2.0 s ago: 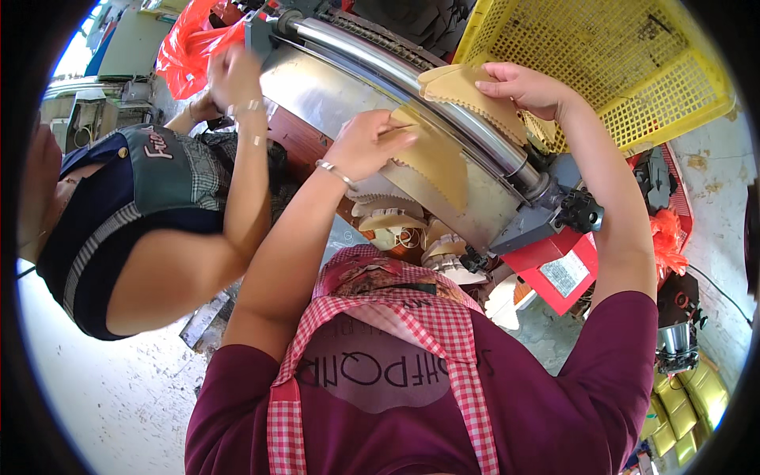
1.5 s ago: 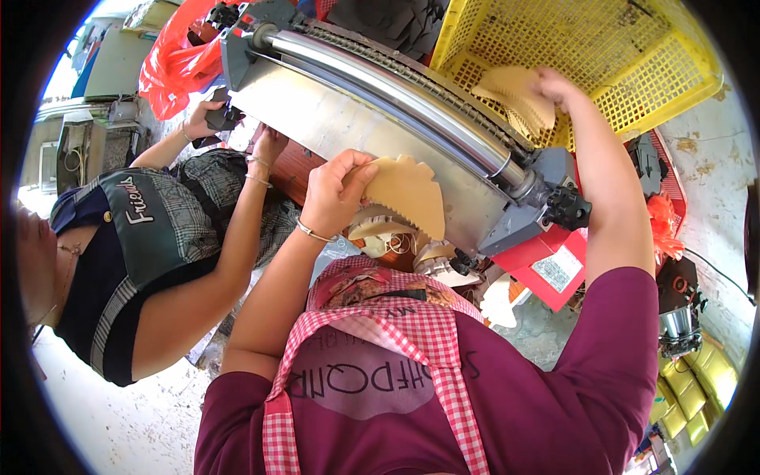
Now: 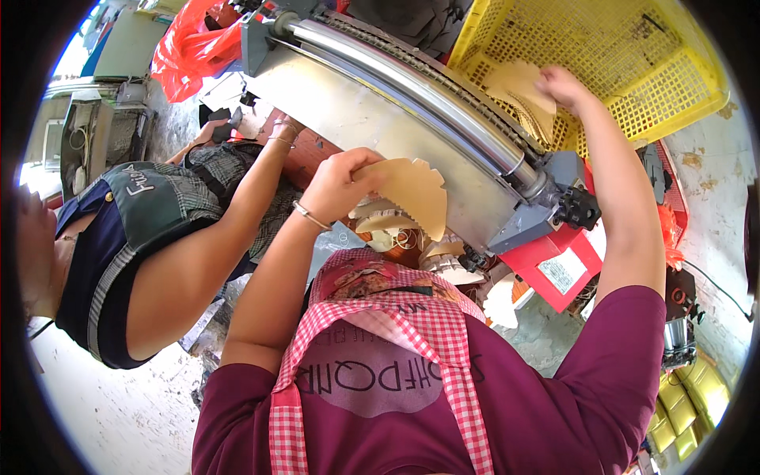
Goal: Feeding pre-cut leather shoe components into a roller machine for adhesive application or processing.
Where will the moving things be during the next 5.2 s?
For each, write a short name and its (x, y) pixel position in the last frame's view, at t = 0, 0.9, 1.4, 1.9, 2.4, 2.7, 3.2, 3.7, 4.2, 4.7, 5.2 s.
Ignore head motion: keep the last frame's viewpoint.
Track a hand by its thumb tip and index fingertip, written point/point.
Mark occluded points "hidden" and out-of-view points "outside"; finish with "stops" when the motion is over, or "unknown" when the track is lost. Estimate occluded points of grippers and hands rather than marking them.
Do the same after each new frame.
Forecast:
stack of tan scalloped leather pieces: (412, 191) (432, 166) (431, 160) (420, 174) (407, 195) (421, 168) (479, 100) (521, 86) (529, 105) stops
tan scalloped leather piece: (522, 88) (519, 117) hidden hidden hidden hidden hidden hidden hidden hidden hidden
tan scalloped leather piece: hidden hidden (411, 119) (532, 110) hidden hidden hidden hidden hidden hidden hidden
stack of tan scalloped leather pieces: hidden hidden hidden hidden hidden hidden hidden hidden hidden (403, 287) (408, 306)
left hand: (381, 173)/(385, 169) (386, 146)/(387, 165) (402, 133)/(389, 147) (384, 145)/(382, 151) (389, 164)/(376, 182) (391, 149)/(377, 169) (374, 145)/(371, 140) (367, 239)/(368, 228) (370, 239)/(370, 226) (382, 280)/(390, 238) (388, 324)/(414, 242)
right hand: (530, 83)/(537, 72) (479, 183)/(484, 184) (472, 95)/(470, 98) (531, 88)/(541, 90) (463, 108)/(467, 115) (453, 95)/(461, 106) (477, 91)/(477, 93) (536, 86)/(539, 86) (609, 191)/(599, 175) (440, 302)/(417, 298) (435, 317)/(413, 321)

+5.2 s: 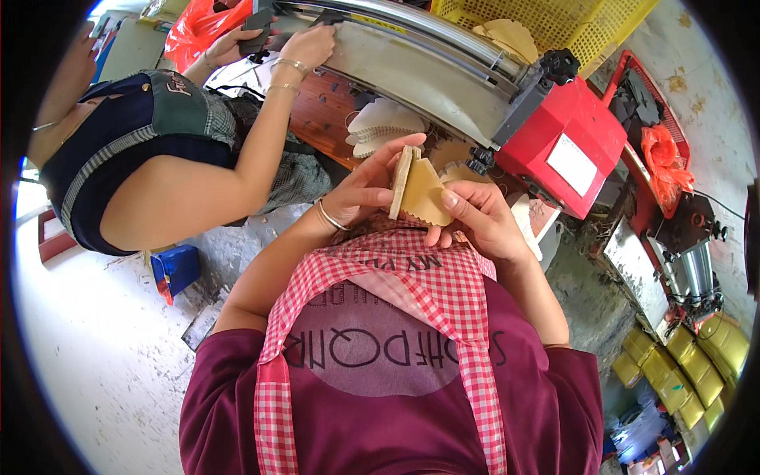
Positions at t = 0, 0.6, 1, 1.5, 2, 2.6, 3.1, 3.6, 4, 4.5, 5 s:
stack of tan scalloped leather pieces: (418, 190) (422, 178) (419, 182) (417, 165) (421, 156) (419, 157) (422, 157) (427, 167) (433, 159) (426, 181) (431, 184)
left hand: (396, 204)/(419, 137) (410, 203)/(417, 134) (421, 208)/(428, 139) (426, 176)/(419, 133) (427, 181)/(403, 122) (430, 187)/(405, 124) (399, 161)/(405, 125) (432, 176)/(435, 145) (434, 171)/(441, 142) (409, 150)/(429, 139) (413, 189)/(422, 175)
right hand: (448, 194)/(425, 207) (452, 185)/(440, 181) (436, 206)/(434, 209) (422, 207)/(436, 199) (432, 201)/(434, 186) (440, 195)/(432, 185) (468, 182)/(477, 181) (428, 201)/(450, 198) (418, 208)/(435, 195) (484, 183)/(477, 167) (466, 190)/(470, 168)

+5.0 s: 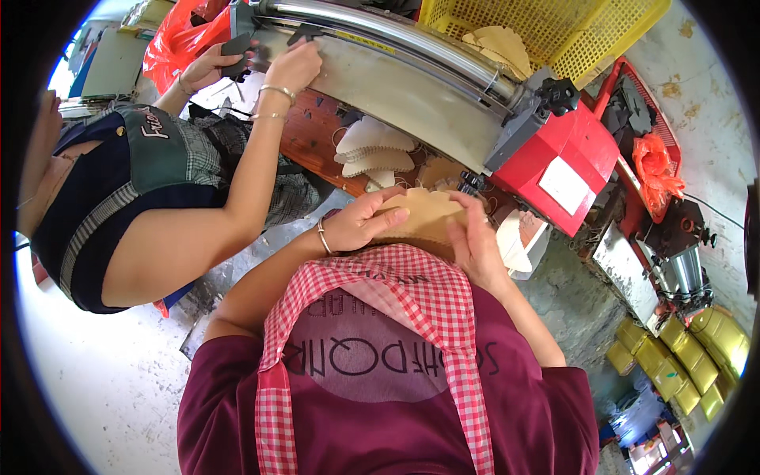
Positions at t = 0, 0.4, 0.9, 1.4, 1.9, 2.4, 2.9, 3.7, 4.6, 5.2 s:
stack of tan scalloped leather pieces: (423, 214) (407, 168) (392, 136) (399, 108) (384, 132) (390, 119) (392, 117) (385, 130) (393, 124) (391, 122)
bunch of tan scalloped leather pieces: hidden hidden hidden (447, 44) (437, 19) (447, 27) (437, 43) (446, 16) (435, 30) (430, 28)
left hand: (404, 220)/(413, 200) (376, 160)/(381, 144) (363, 113)/(345, 130) (370, 92)/(372, 91) (372, 98)/(348, 113) (363, 94)/(358, 95) (386, 77)/(362, 82) (359, 92)/(346, 103) (379, 80)/(365, 88) (380, 77)/(358, 89)
right hand: (457, 220)/(461, 199) (437, 186)/(440, 143) (464, 18)/(458, 14) (443, 39)/(443, 42) (445, 12)/(436, 13) (446, 17)/(446, 15) (436, 28)/(432, 34) (449, 3)/(446, 2) (442, 19)/(435, 23) (436, 20)/(429, 23)

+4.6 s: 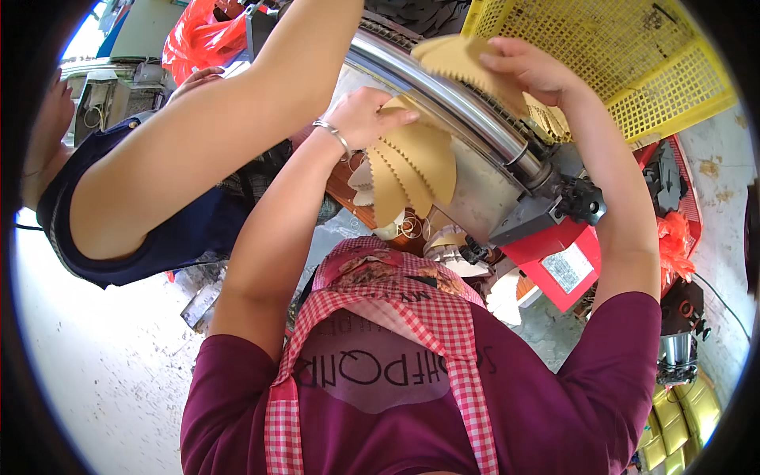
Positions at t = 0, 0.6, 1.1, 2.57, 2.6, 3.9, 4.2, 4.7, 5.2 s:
stack of tan scalloped leather pieces: (410, 166) (408, 163) (394, 174) (415, 161) (415, 160) (407, 185) (414, 177) (394, 189) (381, 205)
bunch of tan scalloped leather pieces: (470, 67) (465, 63) (491, 34) (475, 78) (473, 81) (543, 83) (546, 98) hidden hidden
tan scalloped leather piece: hidden hidden hidden hidden hidden hidden hidden (427, 132) (440, 121)
left hand: (400, 117)/(386, 121) (403, 112)/(378, 121) (380, 132)/(364, 138) (410, 114)/(384, 123) (410, 113)/(383, 123) (390, 141)/(388, 145) (383, 130)/(378, 133) (380, 109)/(367, 122) (380, 128)/(392, 146)
right hand: (479, 57)/(472, 57) (473, 57)/(466, 56) (502, 34)/(495, 28) (478, 59)/(473, 54) (473, 69)/(470, 64) (552, 71)/(552, 64) (540, 43)/(539, 45) (450, 119)/(454, 103) (468, 88)/(457, 82)

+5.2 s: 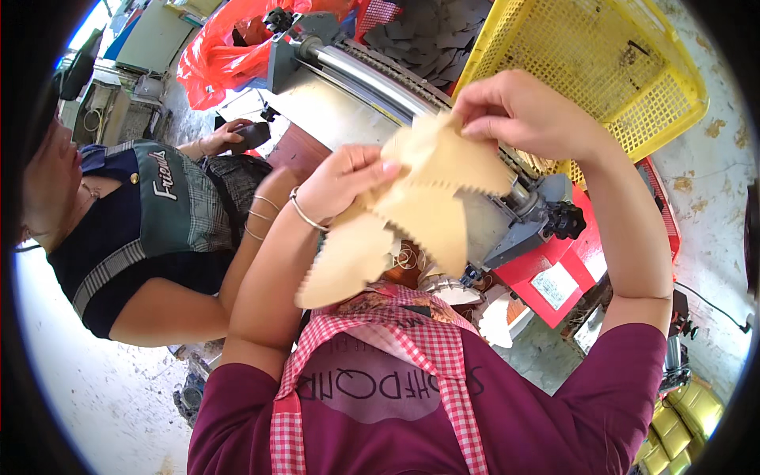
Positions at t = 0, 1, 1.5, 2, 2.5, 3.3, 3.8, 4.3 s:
stack of tan scalloped leather pieces: (392, 232) (405, 216) (418, 220) (439, 227) (437, 229) (424, 190) (422, 286) (436, 217)
tan scalloped leather piece: (451, 158) (472, 123) (530, 136) (530, 136) (530, 136) hidden hidden hidden
tan scalloped leather piece: hidden hidden hidden hidden hidden (443, 162) (526, 113) hidden
left hand: (395, 162)/(403, 179) (398, 181)/(401, 181) (392, 197)/(397, 194) (415, 180)/(406, 191) (411, 187)/(415, 183) (418, 167)/(400, 166) (403, 256)/(420, 249) (400, 189)/(403, 182)
right hand: (476, 131)/(467, 125) (473, 114)/(472, 115) (552, 123)/(563, 117) (465, 223)/(465, 199) (477, 209)/(481, 203) (491, 126)/(492, 133) (528, 110)/(531, 104) (504, 155)/(500, 136)

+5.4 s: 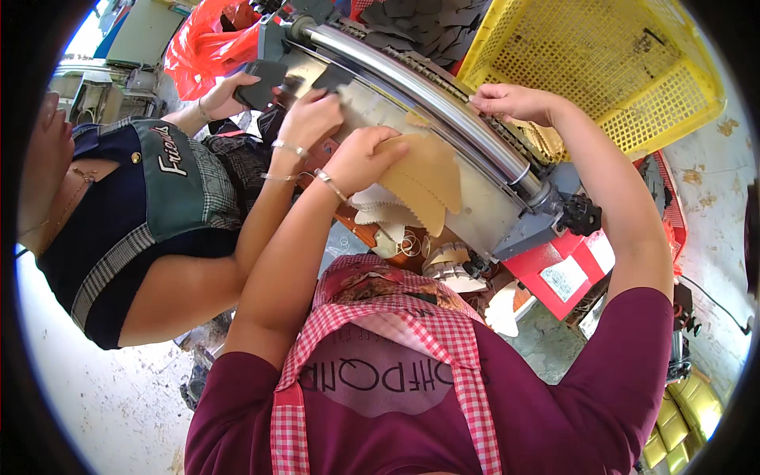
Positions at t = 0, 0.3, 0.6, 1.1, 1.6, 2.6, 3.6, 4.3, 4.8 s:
stack of tan scalloped leather pieces: (422, 176) (412, 185) (422, 177) (413, 197) (455, 187) (436, 202) (417, 184) (413, 199) (436, 176)
tan scalloped leather piece: hidden (496, 75) (473, 103) (537, 112) (538, 116) (538, 116) hidden hidden hidden
tan scalloped leather piece: hidden hidden hidden hidden hidden hidden (422, 126) (494, 86) (535, 118)
left hand: (409, 148)/(392, 148) (392, 158)/(383, 159) (402, 146)/(386, 145) (395, 171)/(398, 170) (425, 135)/(421, 144) (411, 158)/(401, 171) (402, 149)/(394, 155) (398, 176)/(403, 162) (397, 149)/(391, 156)
right hand: (474, 108)/(479, 114) (498, 76)/(497, 71) (479, 95)/(474, 97) (551, 107)/(556, 92) (481, 205)/(470, 143) (482, 171)/(485, 176) (469, 104)/(473, 114) (504, 74)/(503, 68) (528, 74)/(518, 80)

